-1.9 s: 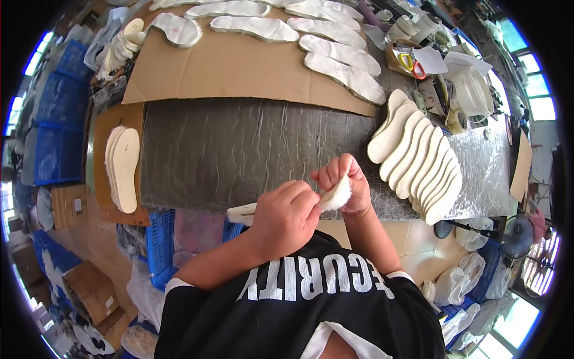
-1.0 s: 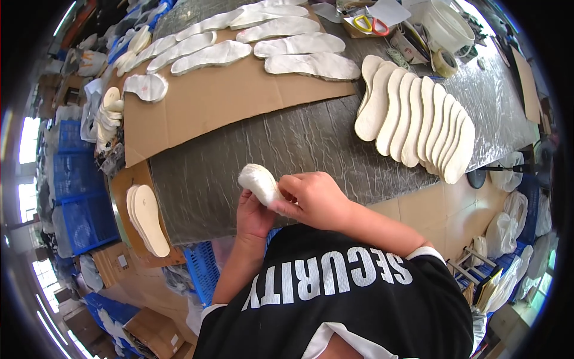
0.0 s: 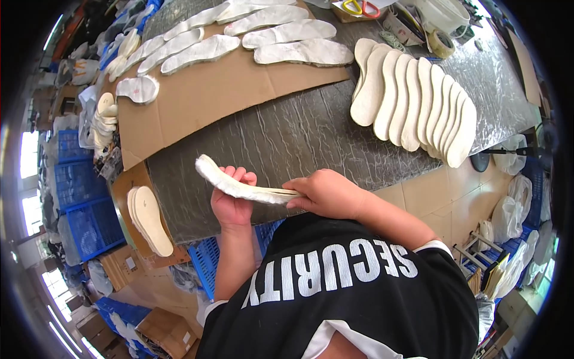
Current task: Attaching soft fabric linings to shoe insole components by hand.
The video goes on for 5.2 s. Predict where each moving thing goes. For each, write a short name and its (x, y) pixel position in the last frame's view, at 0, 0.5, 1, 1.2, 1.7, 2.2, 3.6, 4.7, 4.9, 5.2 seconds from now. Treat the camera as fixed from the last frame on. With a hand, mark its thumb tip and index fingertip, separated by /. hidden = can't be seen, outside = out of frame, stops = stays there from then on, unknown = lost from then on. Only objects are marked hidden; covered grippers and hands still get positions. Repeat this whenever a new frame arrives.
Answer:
fleece-lined cream insole: (251, 192) (246, 180) (280, 156) (304, 155) (307, 155) (315, 165) (325, 180) (178, 184) (149, 206) (148, 214)
left hand: (218, 177)/(222, 175) (207, 159)/(215, 169) (251, 170)/(257, 163) (267, 178)/(266, 166) (289, 171)/(280, 148) (269, 177)/(264, 165) (309, 185)/(303, 178) (202, 206)/(179, 204) (163, 222)/(140, 226) (199, 171)/(188, 164)
right hand: (290, 210)/(290, 191) (279, 218)/(274, 182) (292, 188)/(292, 144) (301, 180)/(297, 145) (313, 174)/(323, 142) (347, 179)/(356, 169) (353, 179)/(354, 175) (357, 158)/(355, 144) (368, 144)/(365, 134) (367, 124)/(380, 109)

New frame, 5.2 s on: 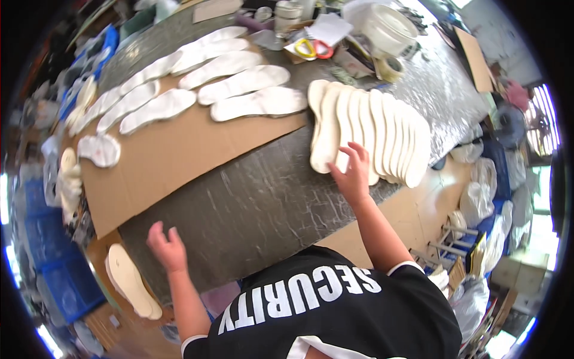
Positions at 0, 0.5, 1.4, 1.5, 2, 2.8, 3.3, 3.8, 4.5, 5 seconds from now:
cream foam insole base: (328, 127) (335, 128) (359, 164) (319, 179) (257, 210) (253, 218) (268, 255) (269, 266) (239, 204) (243, 202)
white fleece lining: (259, 104) (259, 104) (259, 104) (259, 104) (259, 104) (253, 138) (235, 215) (241, 203) stops
left hand: (173, 232)/(161, 226) (311, 161)/(312, 166) (295, 199)/(302, 192) (266, 212)/(271, 202) (198, 213)/(198, 207) (212, 171)/(209, 170) (201, 258)/(202, 256) (278, 296)/(267, 266) (232, 248)/(206, 218) (230, 247)/(207, 213)
right hand: (330, 167)/(341, 151) (338, 180)/(350, 155) (307, 220)/(313, 213) (273, 242)/(276, 230) (292, 188)/(293, 182) (277, 202)/(278, 194) (316, 253)/(308, 255) (295, 255)/(288, 255) (279, 203)/(265, 183) (278, 205)/(259, 187)

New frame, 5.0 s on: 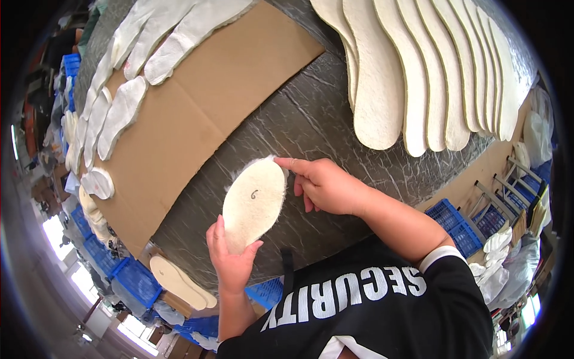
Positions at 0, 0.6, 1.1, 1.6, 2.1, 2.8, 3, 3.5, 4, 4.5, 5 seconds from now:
cream foam insole base: (250, 208) (249, 207) (248, 207) (251, 205) (258, 212) (265, 218) (266, 217) (270, 213) (259, 212) stops
white fleece lining: (276, 167) (276, 167) (276, 167) (276, 167) (276, 167) (276, 167) (276, 167) (276, 167) (276, 167) (291, 175) (292, 171)
right hand: (309, 184)/(277, 160) (307, 184)/(276, 162) (305, 184)/(276, 162) (302, 191)/(280, 163) (297, 222)/(240, 188) (315, 214)/(265, 192) (316, 215)/(267, 191) (298, 229)/(259, 204) (272, 238)/(232, 229) (273, 229)/(231, 221) (274, 225)/(233, 216)

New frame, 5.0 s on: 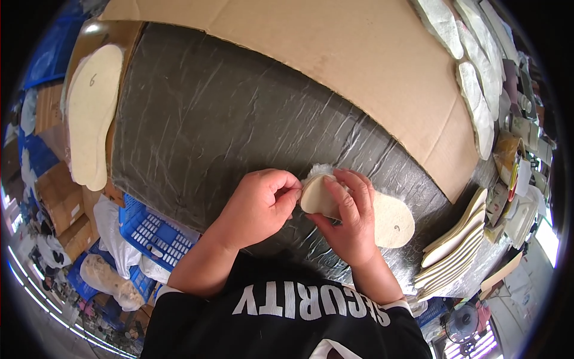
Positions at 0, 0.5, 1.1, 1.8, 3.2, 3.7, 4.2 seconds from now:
cream foam insole base: (353, 210) (353, 207) (349, 207) (338, 191) (339, 226) (323, 219) (328, 226)
white fleece lining: (319, 171) (321, 175) (317, 186) (319, 189) (309, 206) (304, 198) (300, 208)
left hand: (296, 192)/(297, 195) (298, 191)/(296, 183) (300, 197)/(292, 188) (297, 216)/(321, 169) (296, 220)/(290, 205) (301, 239)/(318, 205) (291, 231)/(304, 211)
right hand: (313, 216)/(324, 179) (312, 211)/(333, 178) (345, 200)/(356, 183) (318, 231)/(341, 166) (346, 227)/(357, 213) (306, 239)/(335, 203) (336, 236)/(360, 216)

